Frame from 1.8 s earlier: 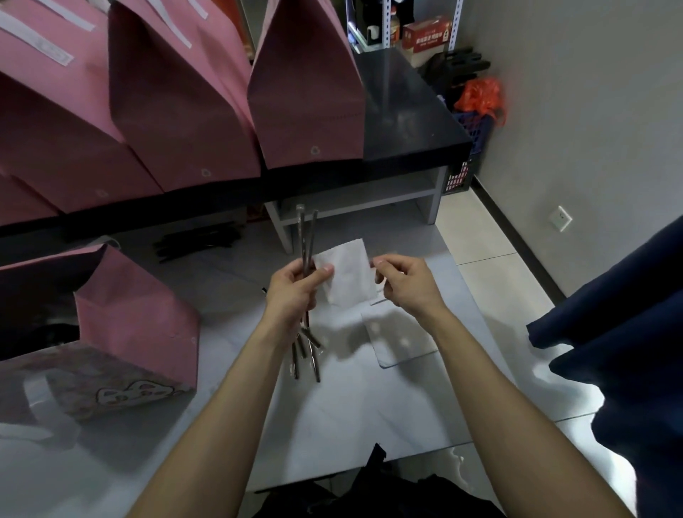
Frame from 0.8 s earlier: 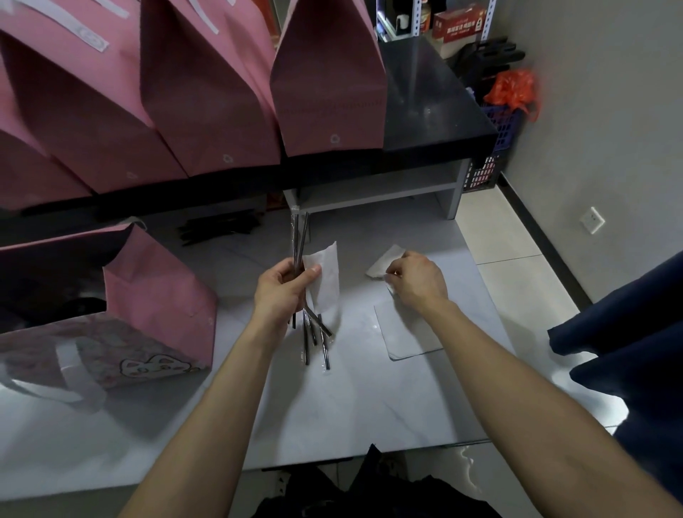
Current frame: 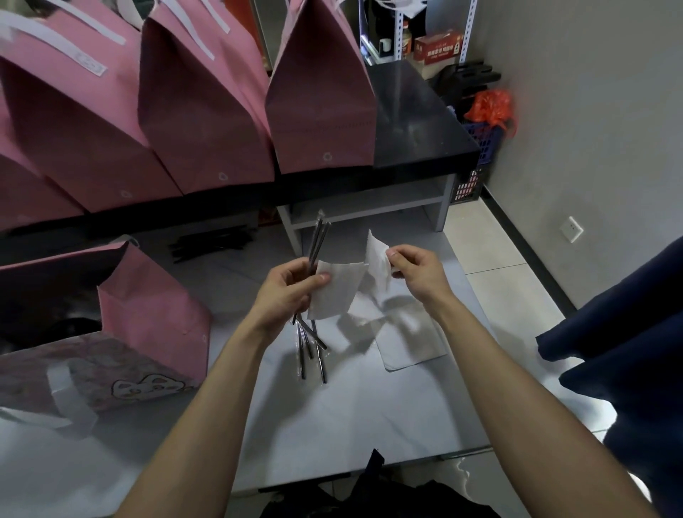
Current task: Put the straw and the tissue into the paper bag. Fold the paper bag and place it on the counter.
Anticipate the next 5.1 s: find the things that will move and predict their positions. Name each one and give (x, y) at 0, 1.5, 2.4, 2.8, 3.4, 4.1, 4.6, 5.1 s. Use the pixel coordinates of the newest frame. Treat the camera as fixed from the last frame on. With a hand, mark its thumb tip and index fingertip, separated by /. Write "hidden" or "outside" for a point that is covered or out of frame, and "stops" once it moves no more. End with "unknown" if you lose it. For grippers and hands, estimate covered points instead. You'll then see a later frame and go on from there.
pink paper bag with white handles: (98, 331) (98, 331) (137, 342) (127, 346) (123, 345) (115, 345) (109, 355) (123, 343)
bunch of wrapped black straws: (314, 256) (299, 255) (6, 264) (43, 298) hidden hidden hidden hidden
white tissue: (336, 288) (285, 249) outside (49, 313) hidden hidden hidden hidden
white tissue: (378, 262) (308, 271) (32, 278) hidden hidden hidden hidden hidden
left hand: (327, 277)/(329, 276) (279, 279)/(273, 281) (8, 346)/outside outside outside outside outside outside
right hand: (390, 254)/(384, 257) (298, 256)/(300, 259) (6, 273)/outside (53, 298)/(66, 300) (81, 294)/(92, 294) (71, 347)/(102, 305) (95, 362)/(107, 321) (95, 361)/(108, 328)

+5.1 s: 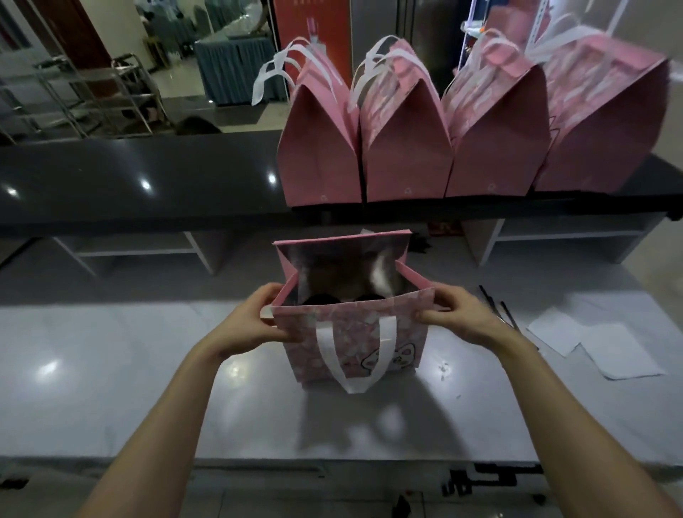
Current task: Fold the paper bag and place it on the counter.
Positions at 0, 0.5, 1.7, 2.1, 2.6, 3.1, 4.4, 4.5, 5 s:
pink paper bag with white handles: (350, 315) (350, 308) (351, 315) (349, 319) (354, 317) (350, 320) (338, 323) (338, 323) (239, 301)
left hand: (301, 332)/(295, 291) (300, 293)/(295, 269) (307, 273)/(311, 268) (345, 277)/(345, 275) (321, 278)/(321, 275) (294, 279)/(302, 274) (334, 406)/(303, 341) (342, 409)/(308, 343) (231, 405)/(188, 319)
right hand: (414, 317)/(405, 294) (404, 290)/(405, 269) (390, 283)/(387, 271) (361, 278)/(368, 277) (379, 278)/(386, 279) (413, 282)/(410, 287) (365, 403)/(379, 316) (366, 404)/(377, 322) (254, 395)/(287, 306)

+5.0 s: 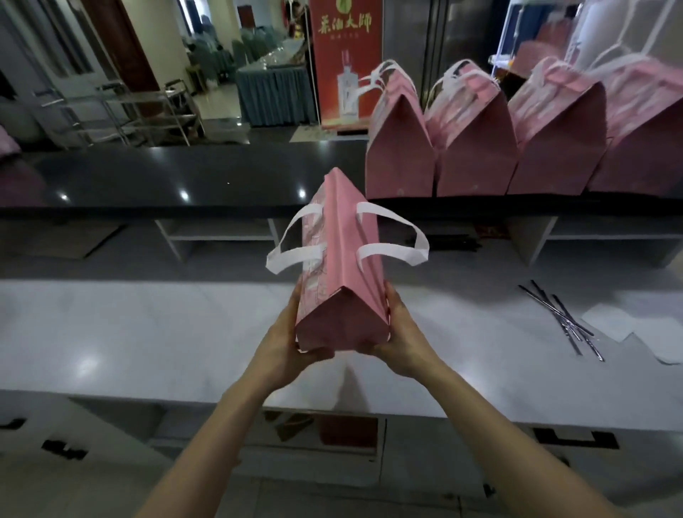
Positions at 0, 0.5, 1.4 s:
pink paper bag with white handles: (340, 267) (296, 171) (314, 149)
left hand: (337, 350)/(304, 276) (292, 243)/(259, 170) (307, 187)/(287, 135)
right hand: (353, 345)/(381, 272) (310, 242)/(340, 181) (341, 272)/(354, 251)

